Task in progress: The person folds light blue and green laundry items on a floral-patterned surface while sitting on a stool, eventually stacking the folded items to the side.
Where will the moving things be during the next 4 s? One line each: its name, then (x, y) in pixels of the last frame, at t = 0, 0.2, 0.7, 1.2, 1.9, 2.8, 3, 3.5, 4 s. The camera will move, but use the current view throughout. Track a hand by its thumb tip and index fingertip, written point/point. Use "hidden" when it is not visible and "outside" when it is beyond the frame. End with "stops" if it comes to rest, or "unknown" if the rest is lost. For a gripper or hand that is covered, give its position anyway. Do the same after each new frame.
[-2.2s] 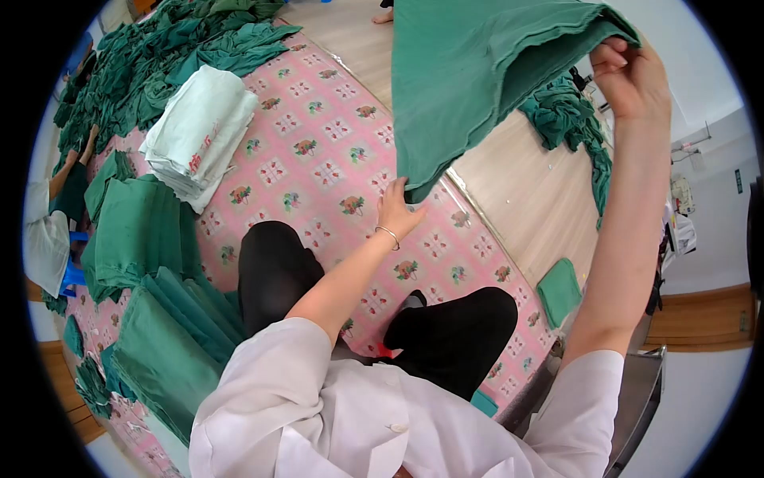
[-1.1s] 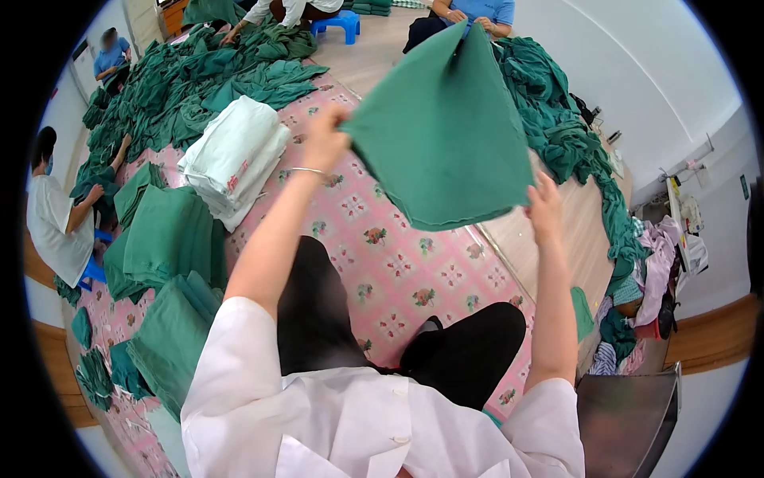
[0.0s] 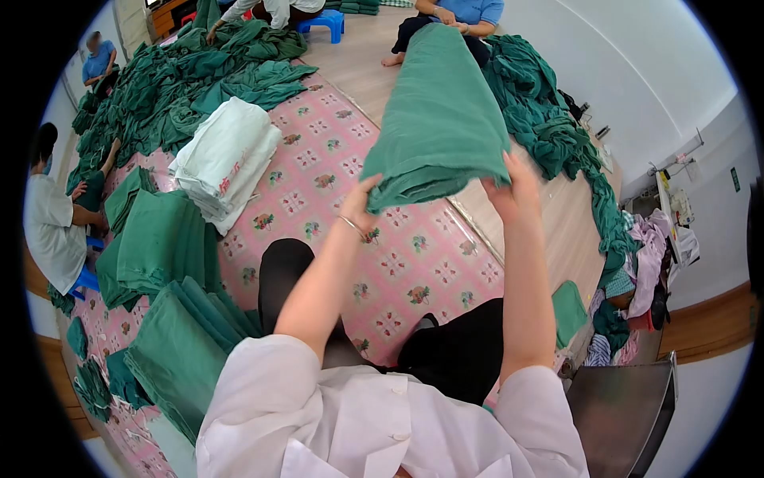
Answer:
green cloth sheet: (439, 119) (421, 148) (378, 204) (392, 268) (399, 225) (410, 169) (411, 146) (373, 248) (369, 250)
left hand: (377, 170)/(387, 172) (361, 172)/(362, 169) (315, 236)/(314, 226) (321, 317)/(332, 326) (370, 142)/(375, 161) (391, 125)/(388, 131) (374, 143)/(371, 146) (344, 233)/(344, 234) (347, 234)/(344, 238)
right hand: (506, 152)/(496, 142) (480, 233)/(474, 227) (401, 289)/(399, 285) (455, 354)/(446, 354) (462, 179)/(456, 178) (463, 156)/(455, 163) (454, 173)/(452, 173) (411, 254)/(412, 255) (399, 257)/(404, 263)

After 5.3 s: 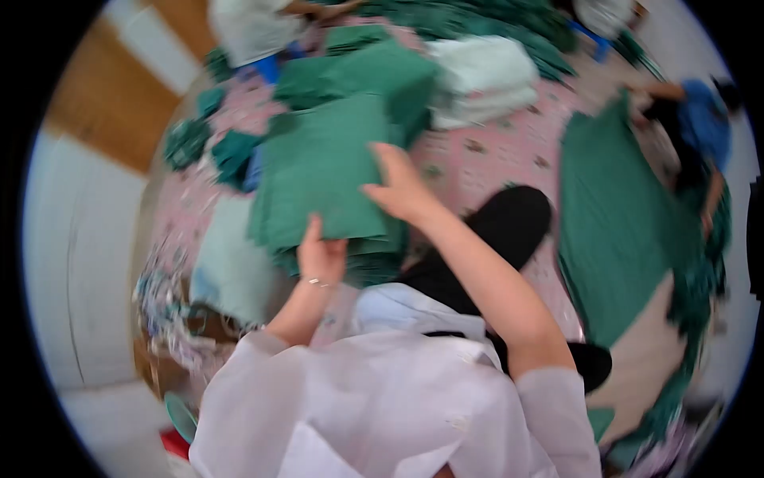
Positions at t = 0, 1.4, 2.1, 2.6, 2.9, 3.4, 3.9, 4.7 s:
green cloth sheet: (325, 170) (306, 171) stops
green cloth sheet: (615, 221) (607, 214) (647, 172) (677, 210) (688, 229) (701, 204) (680, 176) (681, 180)
left hand: (294, 223)/(304, 215) (552, 231)/(557, 223) (635, 193)/(636, 189) (600, 202)/(592, 225) (613, 234)/(612, 262) (641, 188)/(656, 199) (612, 118)/(614, 117) (602, 134)/(607, 128)
right hand: (337, 198)/(339, 154) (601, 330)/(602, 329) (652, 214)/(655, 213) (748, 248)/(745, 239) unknown

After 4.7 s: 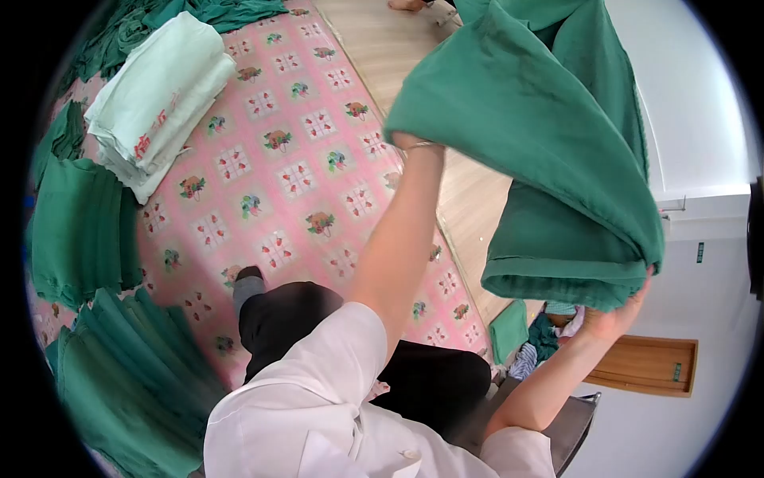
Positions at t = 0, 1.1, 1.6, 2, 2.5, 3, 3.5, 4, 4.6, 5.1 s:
green cloth sheet: (555, 143) (586, 176) (552, 157) (576, 166) (553, 183) (523, 212) (524, 193) (536, 212) (383, 222) (367, 363)
left hand: (389, 99)/(396, 81) (514, 278)/(553, 272) (466, 237)/(520, 219) (373, 237)/(372, 226) (238, 110)/(246, 93) (432, 266)/(470, 244) (445, 319)/(468, 306) (324, 249)/(330, 220) (286, 301)/(295, 292) (299, 453)/(300, 449)
right hand: (639, 270)/(627, 245) (601, 260)/(563, 270) (572, 241)/(561, 245) (720, 285)/(709, 278) (579, 312)/(575, 304) (499, 274)/(492, 269) (481, 248)/(465, 247) (562, 314)/(548, 304) (386, 329)/(385, 326) (444, 439)/(429, 439)

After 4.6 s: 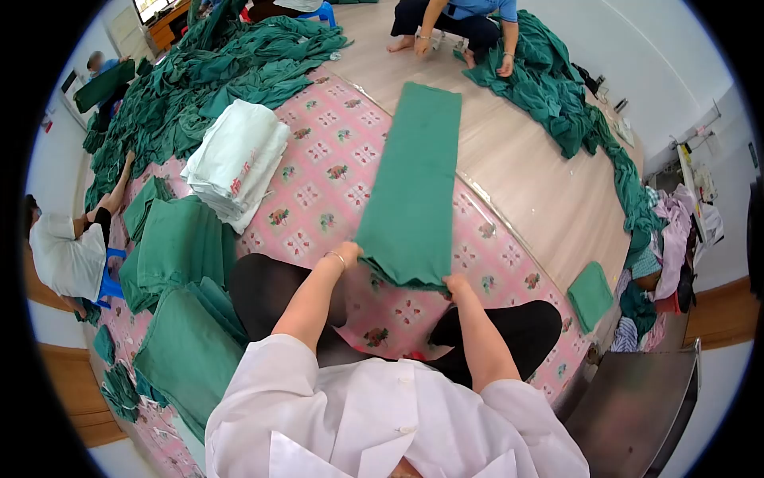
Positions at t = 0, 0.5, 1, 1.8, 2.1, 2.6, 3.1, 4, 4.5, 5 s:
green cloth sheet: (413, 191) (393, 259) (404, 189) (403, 190) (407, 170) (392, 193) (384, 226) (151, 294) (192, 374) (197, 374)
left hand: (352, 265)/(360, 260) (342, 349)/(346, 350) (364, 192)/(366, 196) (370, 173)/(367, 182) (372, 125)/(375, 129) (352, 218)/(353, 214) (345, 234)/(340, 231) (193, 394)/(180, 376) (221, 407)/(225, 397) (236, 439)/(264, 434)
right hand: (441, 282)/(442, 282) (485, 347)/(471, 349) (473, 197)/(475, 200) (430, 183)/(443, 183) (448, 142)/(444, 147) (427, 231)/(429, 232) (419, 239)/(427, 240) (144, 215)/(128, 187) (207, 359)/(197, 325) (220, 362)/(208, 334)

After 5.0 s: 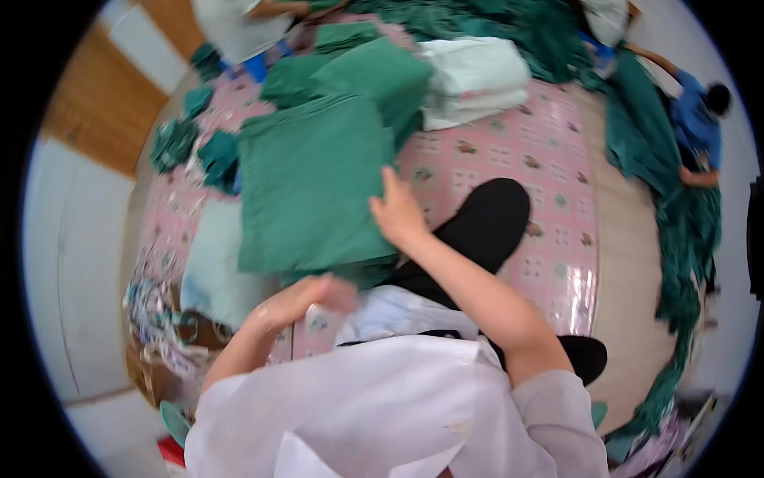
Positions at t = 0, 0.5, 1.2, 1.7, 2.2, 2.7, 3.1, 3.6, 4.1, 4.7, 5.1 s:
green cloth sheet: (316, 185) (316, 168) stops
teal cloth sheet with printed characters: (639, 125) (639, 125) (639, 125) (639, 125) (622, 242) (586, 261) (591, 243) (613, 213) (646, 246) (664, 263) (617, 211)
right hand: (375, 198)/(390, 167) (444, 245)/(445, 217) (630, 316)/(628, 313) (589, 316)/(594, 309) (602, 300)/(604, 296) (582, 311)/(582, 311) (544, 354)/(548, 361) (607, 255)/(616, 246) (682, 244)/(679, 243) (699, 277)/(697, 278) (678, 283)/(677, 281)

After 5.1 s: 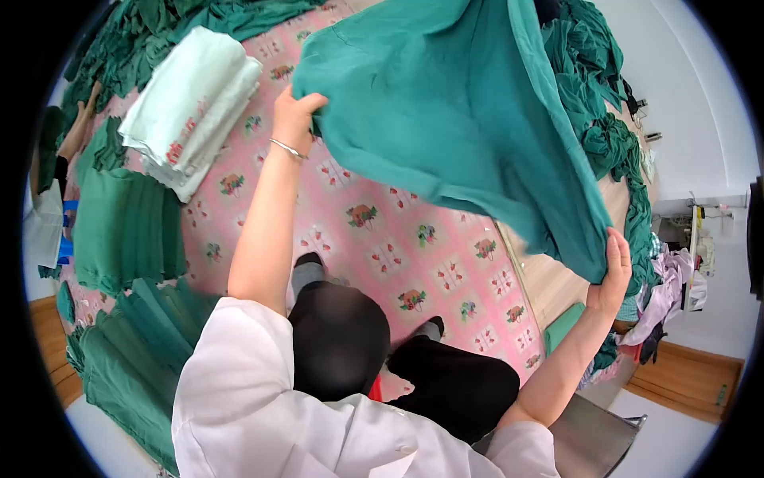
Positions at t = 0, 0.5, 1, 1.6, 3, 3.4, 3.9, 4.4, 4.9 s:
teal cloth sheet with printed characters: (460, 125) (551, 172) (569, 143) (528, 119) (632, 127) (595, 143) (519, 201) (542, 211) (574, 143)
left hand: (331, 99)/(330, 84) (507, 255)/(509, 254) (479, 200)/(463, 191) (546, 302)/(552, 296) (397, 146)/(393, 150) (198, 128)/(188, 117) (309, 143)/(337, 106) (484, 317)/(501, 307) (363, 162)/(377, 146)
right hand: (608, 235)/(605, 226) (532, 237)/(522, 234) (556, 235)/(570, 209) (562, 269)/(574, 255) unknown

